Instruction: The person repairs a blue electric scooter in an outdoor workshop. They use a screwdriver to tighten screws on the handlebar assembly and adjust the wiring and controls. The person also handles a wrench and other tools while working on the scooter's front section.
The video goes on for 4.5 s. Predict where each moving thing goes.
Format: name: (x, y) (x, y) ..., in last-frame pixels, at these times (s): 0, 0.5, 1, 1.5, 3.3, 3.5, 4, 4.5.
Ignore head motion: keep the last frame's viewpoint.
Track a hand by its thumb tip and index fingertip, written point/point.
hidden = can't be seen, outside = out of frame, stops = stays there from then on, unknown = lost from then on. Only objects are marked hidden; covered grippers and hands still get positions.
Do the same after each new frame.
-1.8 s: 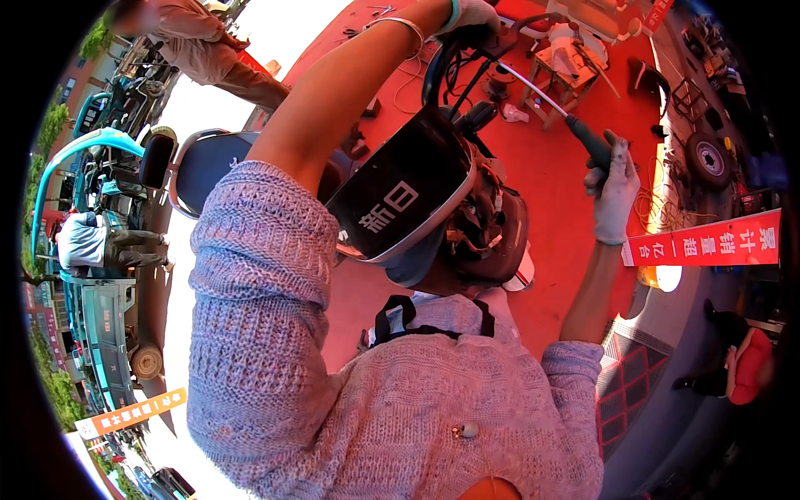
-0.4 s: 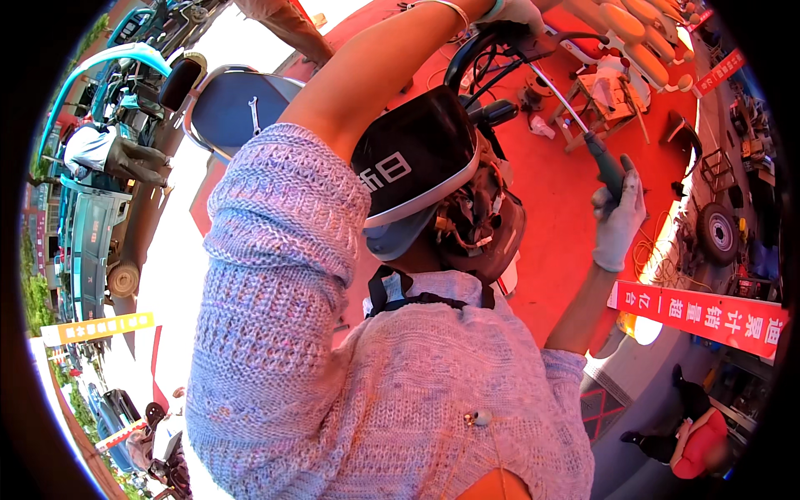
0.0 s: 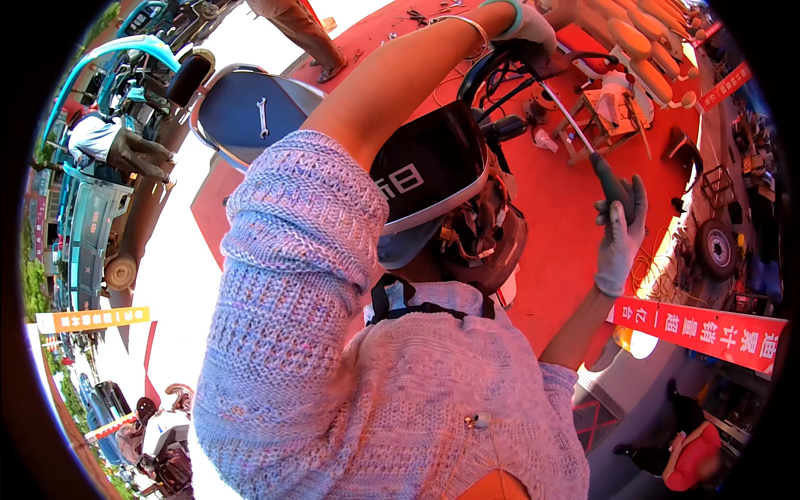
right hand: (629, 194)/(629, 176) (639, 194)/(632, 176) (633, 194)/(631, 176) (624, 196)/(623, 176) (629, 192)/(620, 173) (627, 192)/(616, 175) stops

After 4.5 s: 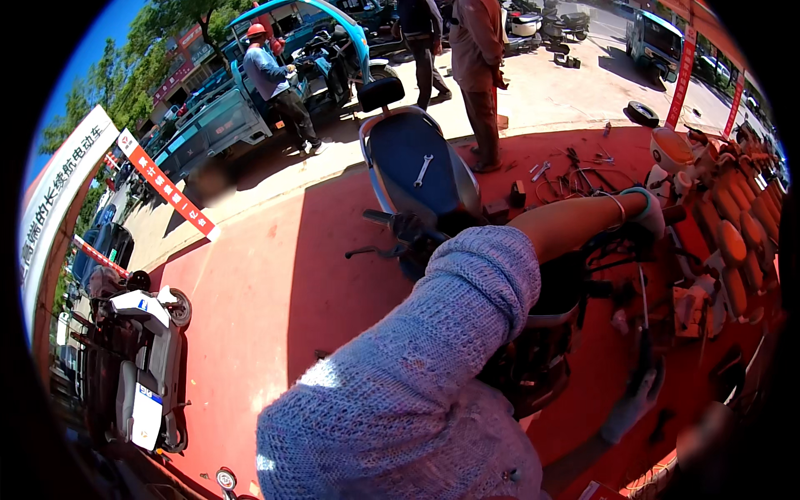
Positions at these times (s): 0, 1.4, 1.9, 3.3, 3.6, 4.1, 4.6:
right hand: (656, 371)/(658, 357) (636, 357)/(652, 344) (640, 357)/(639, 348) (645, 352)/(644, 343) (640, 350)/(649, 342) (639, 352)/(645, 345) (653, 348)/(633, 350)

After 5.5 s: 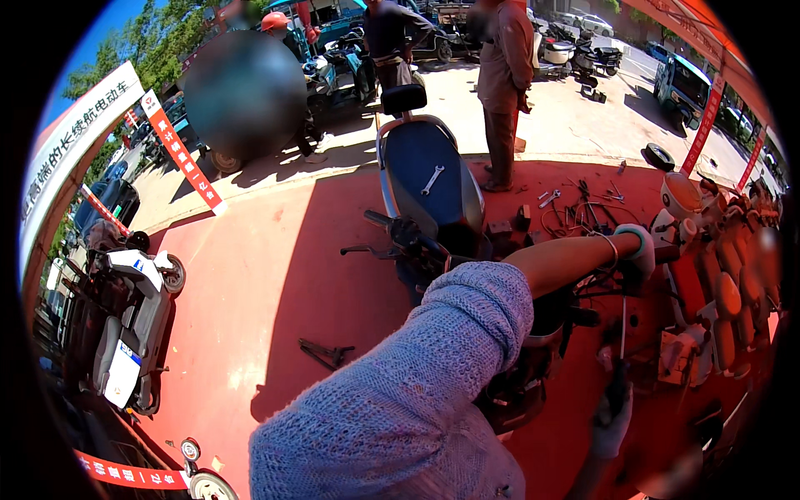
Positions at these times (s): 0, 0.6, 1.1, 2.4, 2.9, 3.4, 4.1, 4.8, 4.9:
left hand: (639, 283)/(630, 270) (637, 280)/(633, 270) (639, 278)/(633, 264) (640, 278)/(629, 262) (641, 276)/(630, 262) (638, 276)/(627, 259) (655, 261)/(632, 255) (649, 245)/(642, 256) (644, 246)/(638, 251)
right hand: (624, 392)/(618, 382) (620, 396)/(611, 388) (611, 388)/(619, 377) (627, 384)/(615, 379) (615, 383)/(611, 379) (618, 380)/(613, 378) (627, 398)/(621, 393) (622, 376)/(625, 370) (622, 375)/(626, 369)

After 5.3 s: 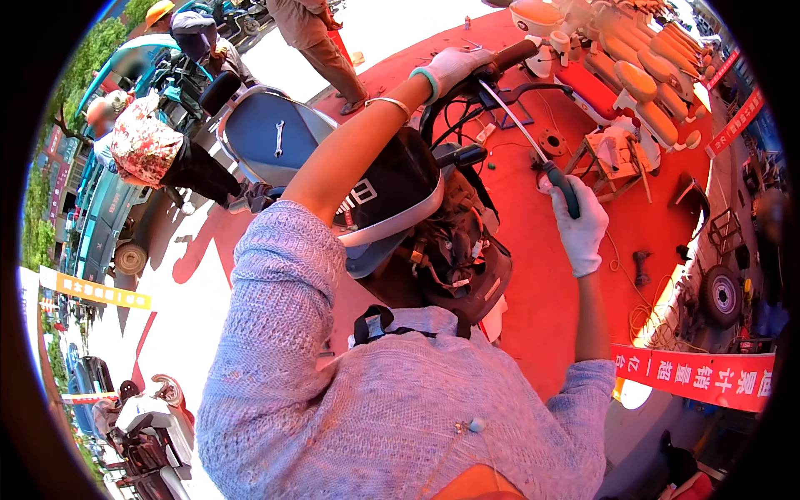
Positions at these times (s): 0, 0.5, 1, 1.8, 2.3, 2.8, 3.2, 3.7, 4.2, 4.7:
left hand: (496, 58)/(494, 66) (506, 63)/(494, 77) (513, 70)/(485, 71) (513, 70)/(486, 70) (512, 72)/(488, 68) (512, 72)/(488, 69) (496, 65)/(482, 70) (490, 59)/(482, 68) (484, 58)/(481, 67) (495, 72)/(482, 65)
right hand: (556, 190)/(569, 177) (577, 189)/(570, 182) (578, 203)/(574, 183) (579, 194)/(584, 173) (576, 204)/(572, 183) (565, 197)/(573, 174) (555, 198)/(559, 187) (548, 201)/(575, 180) (535, 203)/(563, 180) (538, 198)/(563, 181)

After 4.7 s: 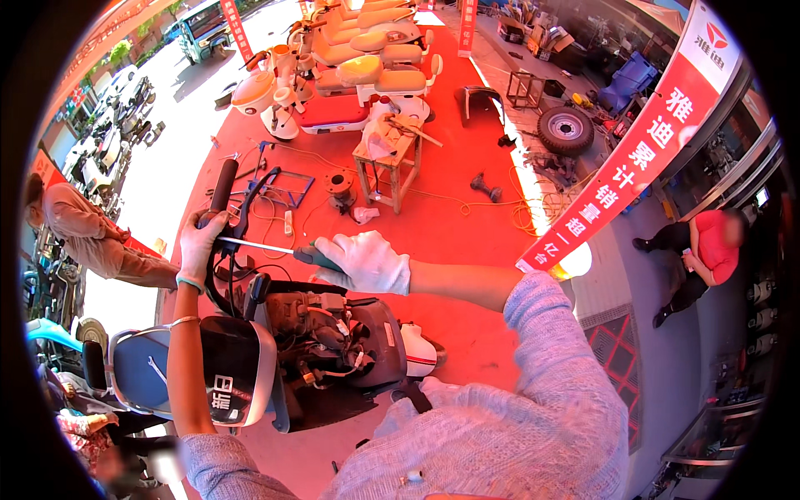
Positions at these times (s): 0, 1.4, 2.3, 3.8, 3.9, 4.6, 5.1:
long screwdriver with dark green handle: (286, 250) (296, 248) (295, 252) (550, 59) (548, 58) (299, 231) (301, 245)
left hand: (225, 213)/(217, 212) (219, 199)/(218, 204) (202, 229)/(201, 216) (222, 210)/(208, 215) (223, 210)/(208, 214) (212, 207)/(211, 212) (202, 206)/(205, 207)
right hand: (323, 275)/(327, 246) (342, 240)/(328, 248) (333, 263)/(327, 252) (554, 59)/(552, 65) (553, 60)/(550, 65) (337, 244)/(334, 238) (338, 259)/(333, 254)

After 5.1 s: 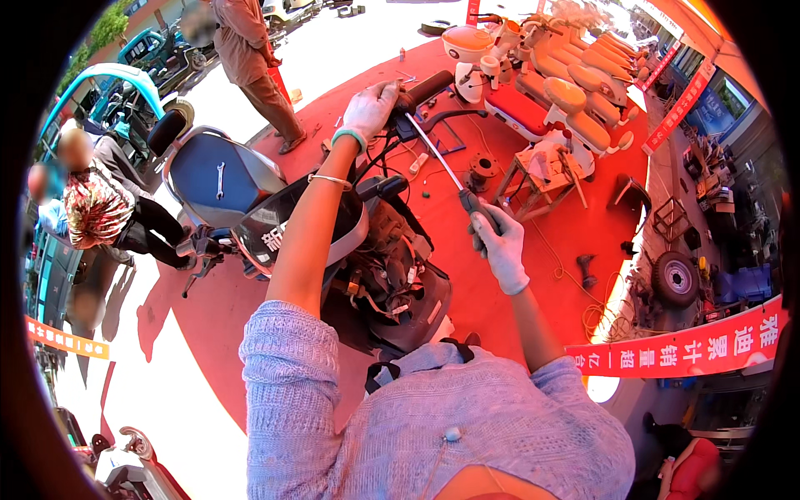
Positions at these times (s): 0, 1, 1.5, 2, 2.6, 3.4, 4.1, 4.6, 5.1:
long screwdriver with dark green handle: (455, 180) (451, 174) (445, 176) (443, 180) (451, 175) (429, 158) (425, 146) (415, 139) (423, 129)
left hand: (396, 83)/(391, 87) (389, 85)/(386, 90) (388, 92)/(387, 95) (411, 94)/(399, 105) (414, 91)/(399, 97) (393, 86)/(373, 91) (379, 79)/(367, 93) (354, 87)/(337, 98) (354, 82)/(349, 102)
right hand: (476, 216)/(473, 209) (471, 206)/(475, 193) (466, 211)/(469, 196) (460, 209)/(466, 209) (473, 205)/(469, 196) (450, 191)/(450, 179) (450, 168)/(448, 169) (442, 148)/(432, 160) (446, 152)/(442, 148)

